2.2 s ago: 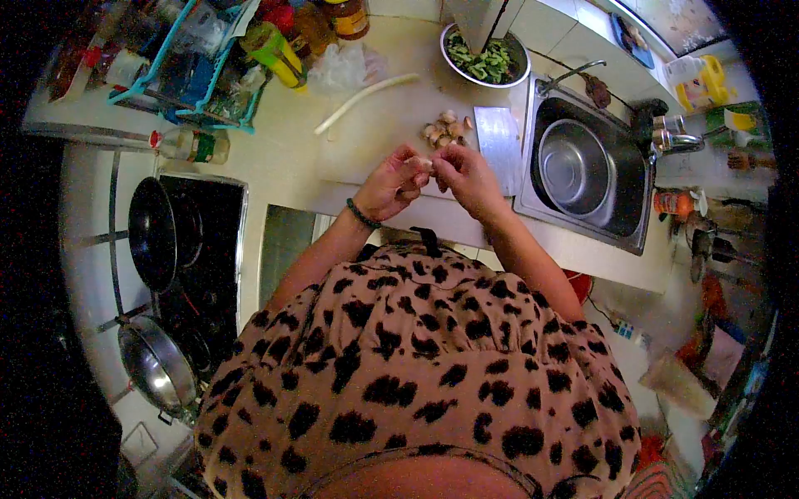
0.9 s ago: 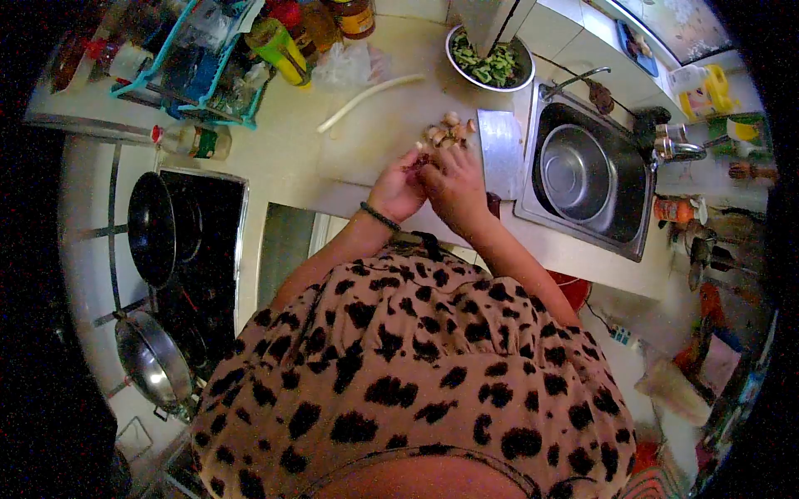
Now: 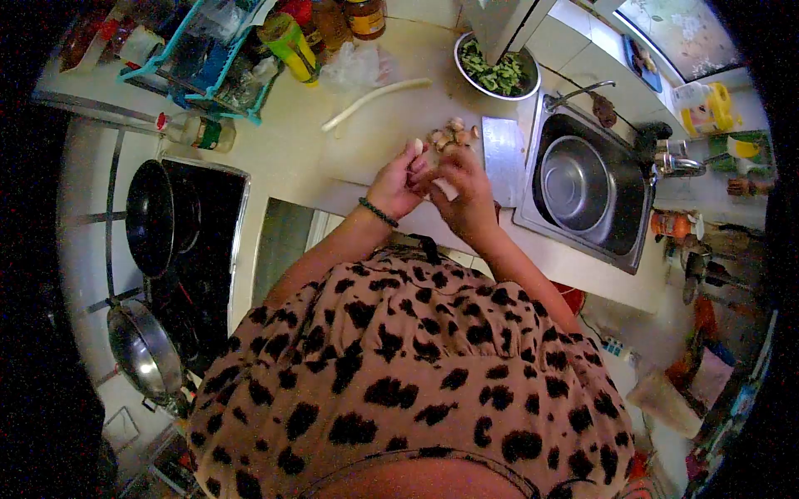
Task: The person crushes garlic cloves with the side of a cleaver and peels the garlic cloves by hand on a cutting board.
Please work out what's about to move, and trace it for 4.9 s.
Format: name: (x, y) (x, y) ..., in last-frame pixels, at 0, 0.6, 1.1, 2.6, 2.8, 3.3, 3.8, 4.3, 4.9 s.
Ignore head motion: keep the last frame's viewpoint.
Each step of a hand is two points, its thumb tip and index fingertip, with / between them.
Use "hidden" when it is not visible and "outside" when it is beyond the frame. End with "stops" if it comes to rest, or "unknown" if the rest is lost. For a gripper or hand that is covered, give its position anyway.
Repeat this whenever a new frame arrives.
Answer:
left hand: (409, 141)/(424, 150) (420, 149)/(425, 173) (446, 180)/(432, 177) (439, 156)/(433, 166) (436, 151)/(430, 160) (428, 149)/(425, 155) (442, 169)/(434, 159) (443, 175)/(436, 187) (426, 180)/(424, 170)
right hand: (431, 180)/(430, 168) (436, 169)/(434, 158) (440, 162)/(438, 161) (449, 163)/(454, 162) (450, 163)/(455, 162) (450, 157)/(448, 161) (456, 148)/(455, 150) (454, 156)/(450, 166) (465, 153)/(460, 165)

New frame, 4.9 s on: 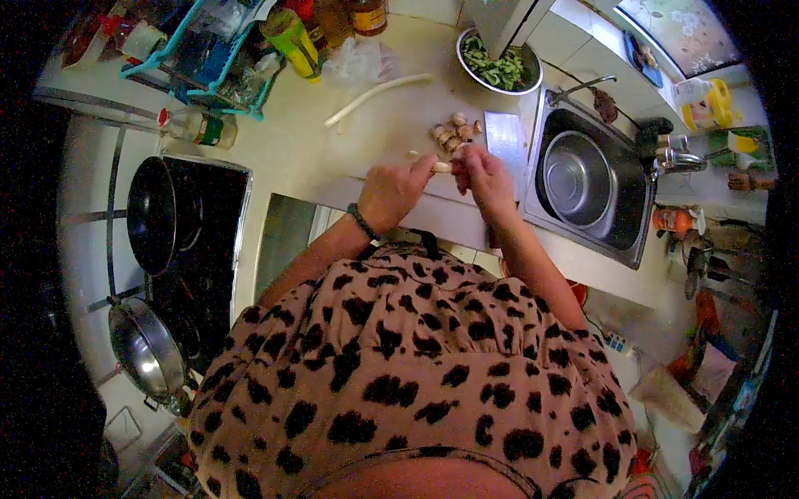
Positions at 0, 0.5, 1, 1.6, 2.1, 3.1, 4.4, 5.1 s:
steel cleaver: (506, 151) (506, 151) (506, 151) (506, 151) (506, 151) (505, 156) (464, 178) (466, 183)
pale plump garlic clove: (442, 167) (393, 146) (391, 140) stops
slim brownish garlic clove: hidden hidden hidden (474, 142) (469, 156) (444, 180) (445, 172) (448, 172)
left hand: (428, 175)/(425, 165) (392, 153)/(386, 155) (429, 152)/(429, 181) (439, 161)/(443, 167) (467, 164)/(460, 165) (446, 180)/(435, 180) (446, 177)/(438, 174) (449, 177)/(445, 174)
right hand: (467, 148)/(462, 160) (444, 175)/(445, 185) (435, 185)/(433, 177) (472, 147)/(473, 141) (473, 158)/(473, 155) (488, 198)/(502, 184) (487, 224)/(489, 206) (486, 234)/(487, 213)

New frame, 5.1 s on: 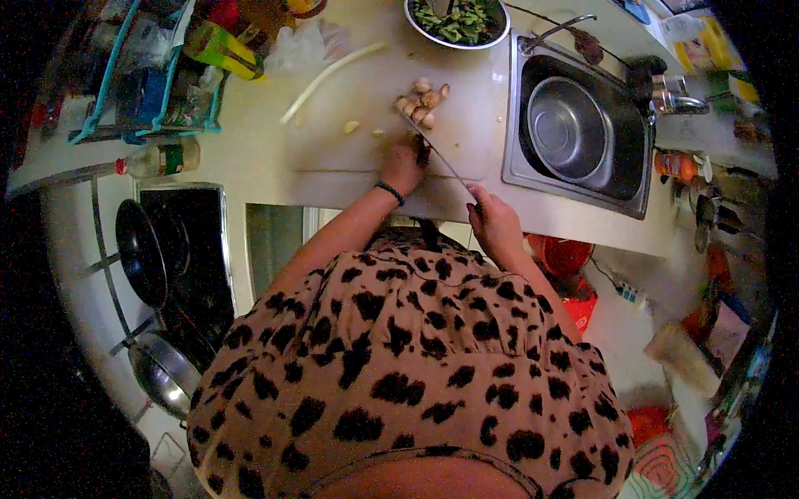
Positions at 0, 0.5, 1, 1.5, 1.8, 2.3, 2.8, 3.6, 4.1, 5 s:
steel cleaver: (443, 157) (428, 142) (467, 124) (556, 142) (539, 146) (498, 129) (501, 129) (497, 133) (486, 139) (482, 130)
slim brownish garlic clove: (422, 147) (418, 150) (398, 146) (398, 146) (398, 146) (398, 146) (398, 146) (398, 146) (398, 146) (429, 145)
left hand: (426, 151)/(420, 148) (417, 160)/(414, 149) (409, 132)/(403, 129) (498, 115)/(494, 113) (469, 139)/(464, 141) (446, 144)/(444, 135) (456, 149)/(463, 147) (453, 148)/(458, 140) (383, 137)/(390, 136) (419, 138)/(431, 143)
right hand: (474, 211)/(471, 188) (461, 185)/(461, 173) (492, 185)/(495, 171) (543, 206)/(548, 199) (534, 211)/(537, 204) (511, 196)/(516, 190) (508, 196)/(511, 188) (513, 195)/(521, 171) (509, 200)/(517, 172) (438, 172)/(434, 161)

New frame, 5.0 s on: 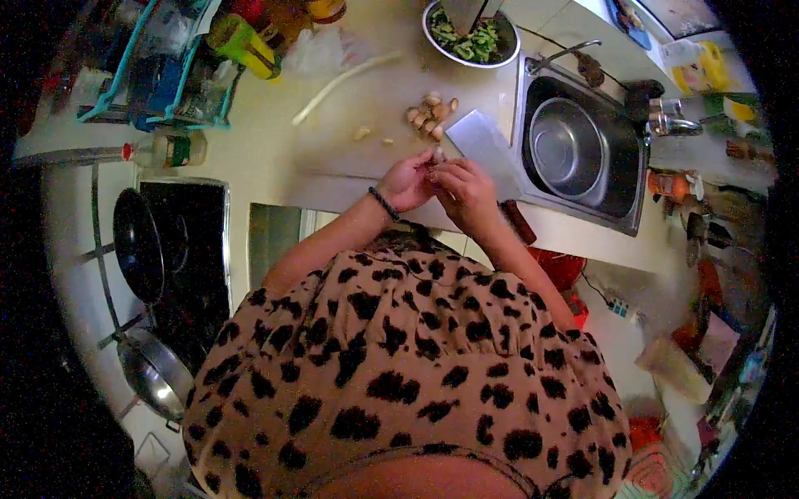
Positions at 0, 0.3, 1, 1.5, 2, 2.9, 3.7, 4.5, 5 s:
steel cleaver: (488, 152) (488, 152) (488, 152) (488, 152) (490, 154) (499, 161) (497, 154) (493, 177) (487, 168)
round pinkish garlic clove: hidden hidden hidden hidden (455, 157) (493, 152) (493, 152) (509, 144) (509, 144)
tan garlic clove: hidden hidden hidden hidden hidden hidden hidden (433, 157) (456, 163)
left hand: (428, 150)/(439, 156) (438, 156)/(448, 157) (412, 155)/(413, 142) (383, 136)/(387, 128) (446, 172)/(439, 162) (465, 160)/(457, 158) (457, 161)/(457, 160) (442, 126)/(436, 121) (456, 166)/(450, 161)
right hand: (446, 183)/(442, 173) (456, 162)/(456, 155) (450, 160)/(453, 148) (451, 141)/(445, 127) (507, 215)/(518, 198) (507, 219)/(509, 200) (503, 206)/(506, 194) (506, 228)/(511, 220) (506, 221)/(509, 213)

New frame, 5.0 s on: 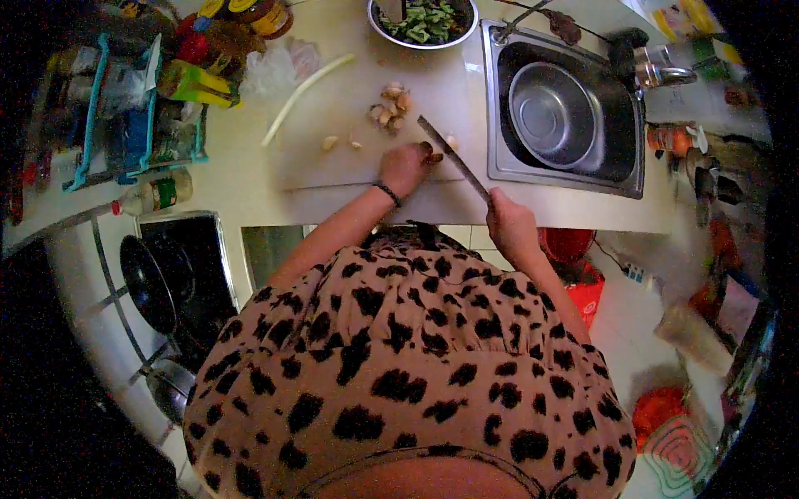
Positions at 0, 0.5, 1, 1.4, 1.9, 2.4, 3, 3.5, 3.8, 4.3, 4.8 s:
steel cleaver: (456, 158) (456, 159) (456, 152) (456, 148) (453, 140) (464, 143) (453, 161) (433, 161) (434, 157) (428, 156) (453, 139)
tan garlic clove: (431, 155) (436, 149) (438, 145) (437, 144) (441, 143) stops
narrow tan garlic clove: hidden hidden hidden hidden hidden (406, 149) (424, 144) (440, 139) stops
brownish garlic clove: hidden hidden hidden hidden hidden hidden (390, 124) (394, 134) (401, 139) (398, 135) (411, 133)
left hand: (433, 157)/(427, 152) (434, 156)/(425, 155) (436, 157)/(431, 152) (423, 158)/(423, 153) (421, 156)/(425, 154) (410, 154)/(404, 146) (408, 133)/(401, 123) (408, 149)/(398, 143) (413, 150)/(403, 141) (412, 153)/(406, 141) (402, 125)/(394, 117)
right hand: (493, 208)/(496, 199) (493, 207)/(493, 200) (494, 199)/(494, 192) (495, 203)/(494, 191) (483, 189)/(485, 179) (495, 195)/(498, 186) (486, 209)/(491, 200) (470, 208)/(473, 200) (470, 206)/(473, 200) (469, 200)/(469, 192) (482, 196)/(486, 184)

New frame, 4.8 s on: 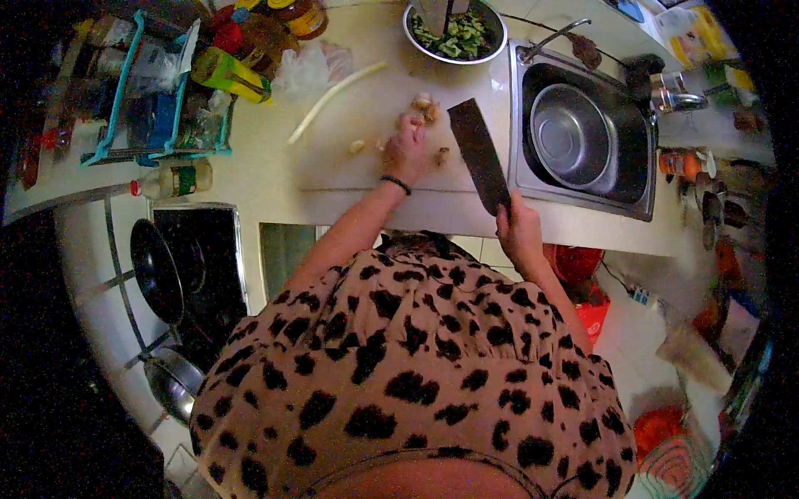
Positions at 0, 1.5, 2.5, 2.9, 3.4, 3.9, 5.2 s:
steel cleaver: (478, 153) (442, 166) (457, 164) (455, 154) (440, 162) (469, 148) (440, 166)
beige garlic clove: (412, 122) (428, 149) (444, 148) stops
beige garlic clove: hidden (407, 121) (404, 115) (417, 153) (414, 146) (431, 144) (431, 144)
light tan garlic clove: hidden hidden hidden hidden (422, 118) (422, 118) (412, 150)
left hand: (427, 136)/(419, 128) (425, 165)/(422, 158) (406, 120)/(397, 112) (421, 159)/(412, 151) (420, 159)/(413, 147) (417, 148)/(412, 137) (408, 163)/(406, 151)
right hand: (500, 210)/(504, 199) (475, 215)/(477, 205) (489, 215)/(494, 201) (486, 209)/(491, 201) (477, 207)/(477, 199) (492, 204)/(495, 195) (474, 215)/(478, 207)

